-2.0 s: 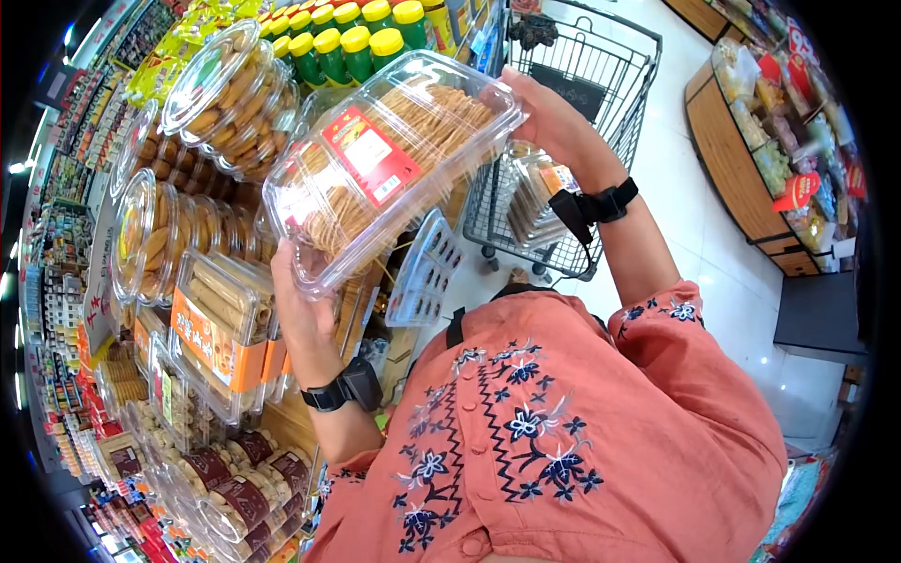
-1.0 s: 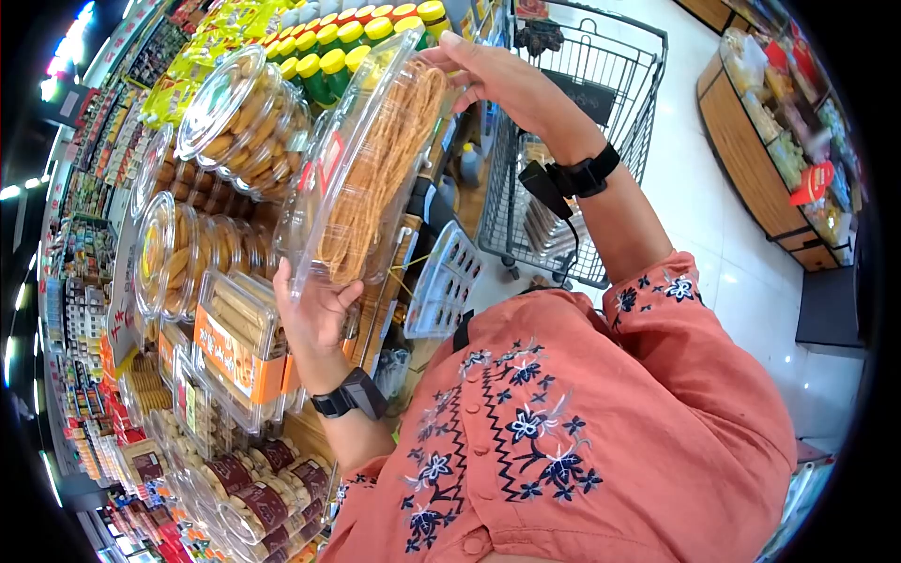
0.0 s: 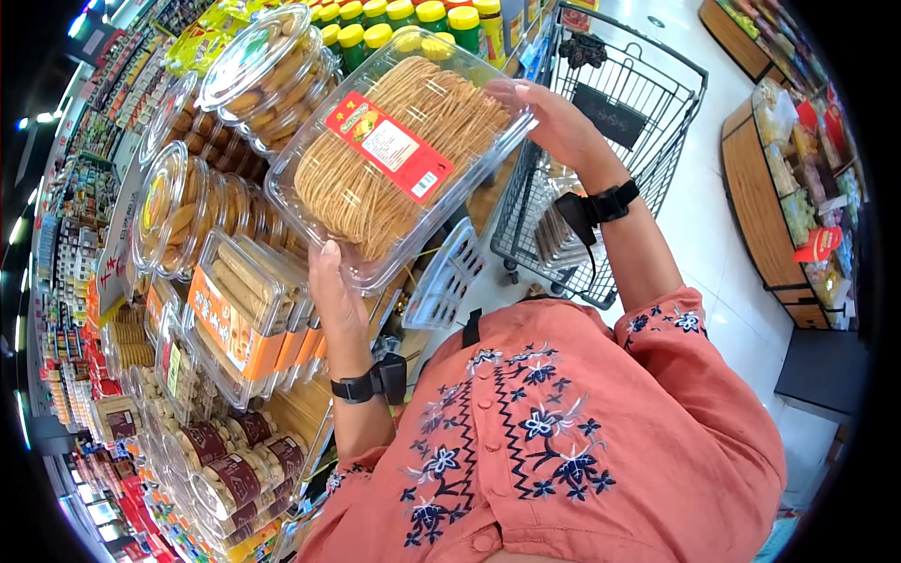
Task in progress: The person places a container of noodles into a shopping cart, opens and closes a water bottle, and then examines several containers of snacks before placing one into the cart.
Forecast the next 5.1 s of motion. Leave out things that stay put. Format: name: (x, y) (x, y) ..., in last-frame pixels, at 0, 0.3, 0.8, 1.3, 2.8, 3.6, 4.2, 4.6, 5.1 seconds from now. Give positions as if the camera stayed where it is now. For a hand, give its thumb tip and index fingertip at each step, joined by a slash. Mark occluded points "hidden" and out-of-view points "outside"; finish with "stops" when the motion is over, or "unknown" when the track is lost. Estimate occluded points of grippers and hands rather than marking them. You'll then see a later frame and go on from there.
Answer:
clear noodle box with red label: (397, 155) (389, 157) (374, 158) (360, 154) (532, 54) stops
stack of clear sesame pastry boxes: (563, 225) (563, 225) (563, 225) (563, 225) (563, 225) (602, 185) (604, 186) stops
left hand: (330, 244)/(327, 218) (330, 248)/(321, 224) (320, 237)/(320, 219) (312, 228)/(324, 219) (404, 289)/(397, 283) (582, 153)/(575, 163) (562, 164)/(542, 164) (552, 171)/(536, 175) (551, 169)/(540, 178)
right hand: (522, 86)/(488, 87) (509, 92)/(477, 95) (483, 90)/(461, 84) (456, 82)/(440, 87) (500, 147)/(487, 152) (620, 185)/(623, 179) (619, 197)/(632, 186) (622, 200)/(633, 190) (630, 204)/(631, 192)

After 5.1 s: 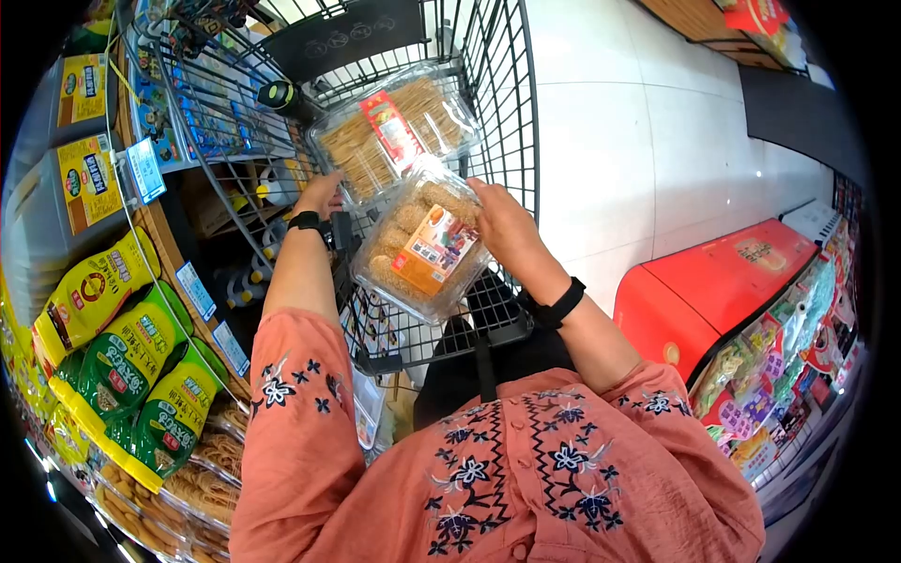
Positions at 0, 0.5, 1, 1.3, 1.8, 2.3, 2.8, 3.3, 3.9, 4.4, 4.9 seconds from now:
clear noodle box with red label: (393, 132) (390, 131) (388, 131) (390, 126) (388, 126) (377, 125) (372, 186) (378, 380) (373, 543) outside outside
left hand: (340, 170)/(339, 185) (344, 166)/(339, 187) (335, 158)/(347, 171) (331, 160)/(342, 169) (320, 169)/(331, 175) (299, 180)/(312, 188) (287, 271)/(309, 264) (314, 447)/(326, 422) outside/(352, 541) outside/(351, 549) outside/(368, 562)
right hand: (482, 212)/(473, 185) (488, 209)/(474, 184) (488, 212)/(477, 188) (487, 209)/(477, 187) (487, 212)/(481, 184) (484, 216)/(479, 190) (491, 220)/(486, 198) (635, 306)/(536, 288) (499, 550)/(453, 516) outside/(436, 556) outside

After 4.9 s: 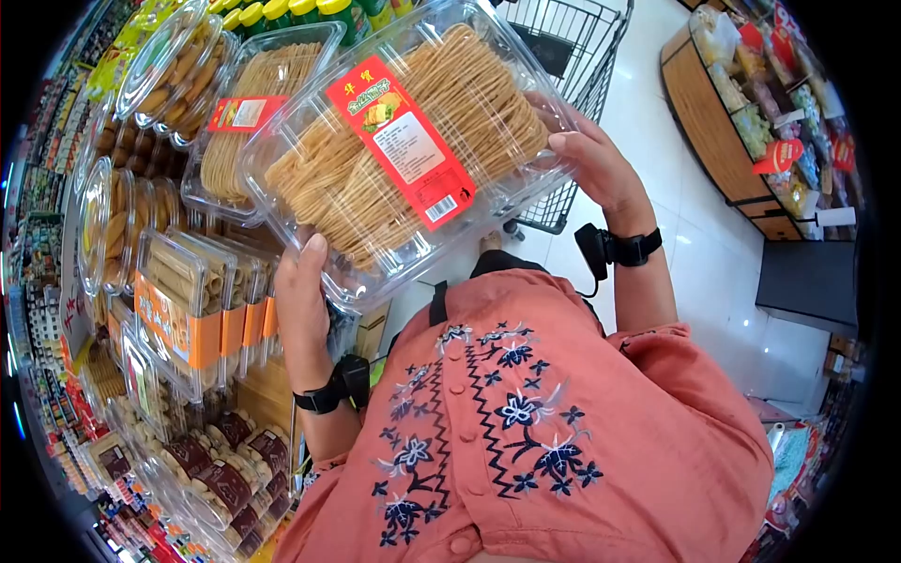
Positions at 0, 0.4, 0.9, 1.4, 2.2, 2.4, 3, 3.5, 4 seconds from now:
clear noodle box with red label: (411, 148) (409, 153) (421, 139) (355, 80) (240, 105) stops
left hand: (315, 235)/(329, 232) (312, 240)/(330, 238) (331, 237)/(343, 235) (239, 200)/(250, 171) (170, 200)/(184, 201) (182, 199)/(186, 201) (199, 195)/(189, 203) (199, 195)/(183, 209) (211, 181)/(186, 211)
right hand: (557, 138)/(525, 99) (560, 138)/(526, 98) (583, 138)/(542, 103) (545, 19)/(502, 14) outside/(295, 11) outside/(294, 13) outside/(303, 9) outside/(295, 12) outside/(297, 11)

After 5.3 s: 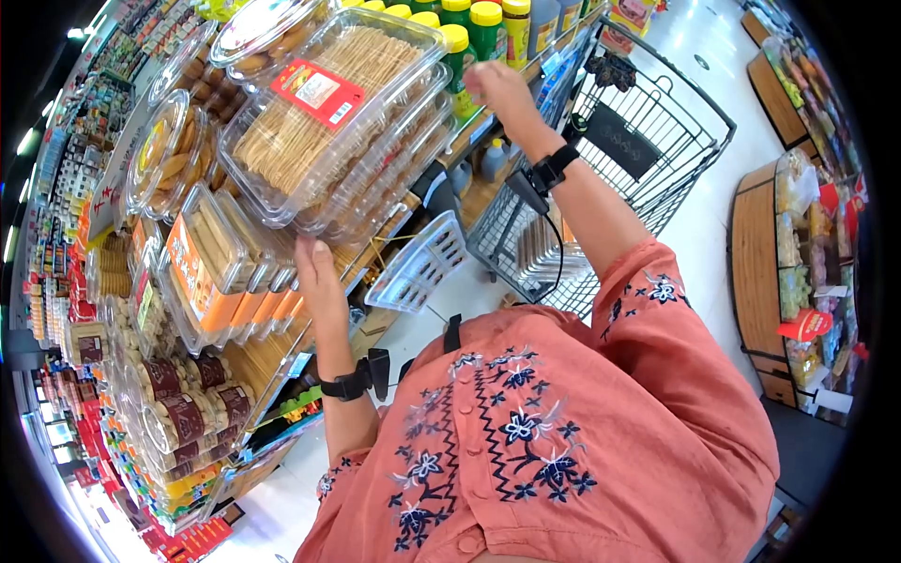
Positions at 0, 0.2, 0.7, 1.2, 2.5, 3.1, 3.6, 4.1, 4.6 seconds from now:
left hand: (318, 244)/(308, 232) (326, 240)/(331, 234) (323, 235)/(333, 237) (325, 237)/(337, 239) (317, 252)/(304, 251) (285, 203)/(296, 193) (293, 212)/(308, 204) (193, 227)/(217, 219) (237, 102)/(237, 116)
right hand: (476, 66)/(464, 72) (461, 95)/(455, 104) (444, 96)/(445, 108) (450, 97)/(446, 107) (506, 108)/(496, 114) (528, 125)/(518, 133) (471, 75)/(462, 88) (476, 40)/(468, 48) (478, 58)/(472, 58)

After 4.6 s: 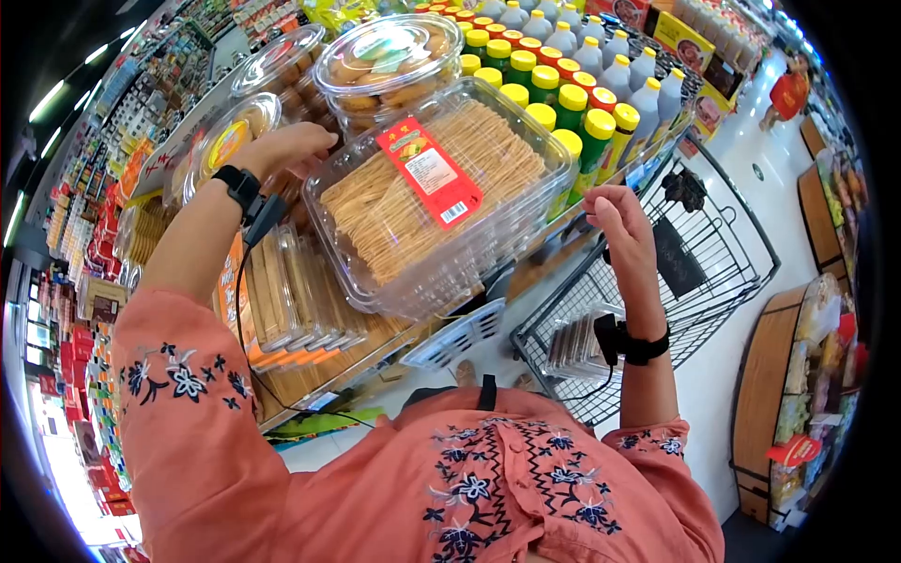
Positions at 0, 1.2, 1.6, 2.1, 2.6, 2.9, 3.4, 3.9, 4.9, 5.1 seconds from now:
round clear cookie tub with green label: (389, 65) (387, 56) (376, 58) (378, 58) (362, 120) stops
stack of egg roll boxes with orange labels: (265, 296) (265, 296) (265, 296) (265, 296) (265, 296) (265, 296) (265, 296) (258, 298) (281, 292) (288, 291)
left hand: (333, 138)/(329, 152) (346, 109)/(363, 63) (337, 94)/(350, 65) (341, 101)/(350, 61) (286, 174)/(282, 102) (323, 323)/(306, 244) (183, 338)/(166, 310) (227, 353)/(240, 335) (281, 333)/(287, 324) (285, 343)/(292, 334)
right hand: (601, 201)/(592, 194) (476, 88)/(461, 82) (452, 86)/(449, 85) (469, 84)/(471, 84) (530, 122)/(531, 111) (544, 142)/(541, 135) (609, 103)/(597, 86) (391, 281)/(378, 266) (312, 363)/(294, 324) (318, 361)/(302, 321)

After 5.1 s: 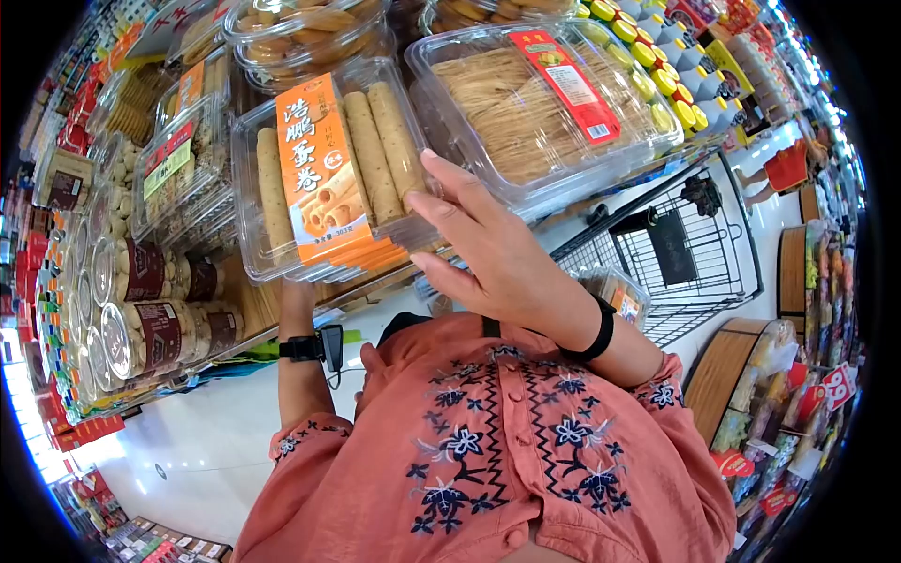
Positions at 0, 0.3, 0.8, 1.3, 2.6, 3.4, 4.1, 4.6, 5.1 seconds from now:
stack of clear sesame pastry boxes: (617, 298) (617, 298) (617, 298) (617, 298) (617, 298) (605, 302) (610, 304) (626, 304) (653, 299)
left hand: (291, 243)/(297, 233) (295, 252)/(302, 241) (294, 249)/(295, 239) (260, 250)/(275, 208) (571, 286)/(558, 299) (564, 261)/(549, 270) (579, 263)/(570, 281) (616, 256)/(595, 264) (599, 237)/(581, 248)
right hand: (426, 261)/(423, 199) (437, 268)/(434, 215) (506, 255)/(498, 221) (613, 261)/(606, 242) (662, 327)/(655, 322) (635, 317)/(648, 318) (629, 321)/(649, 315) (633, 316)/(650, 317) (634, 313)/(651, 313)

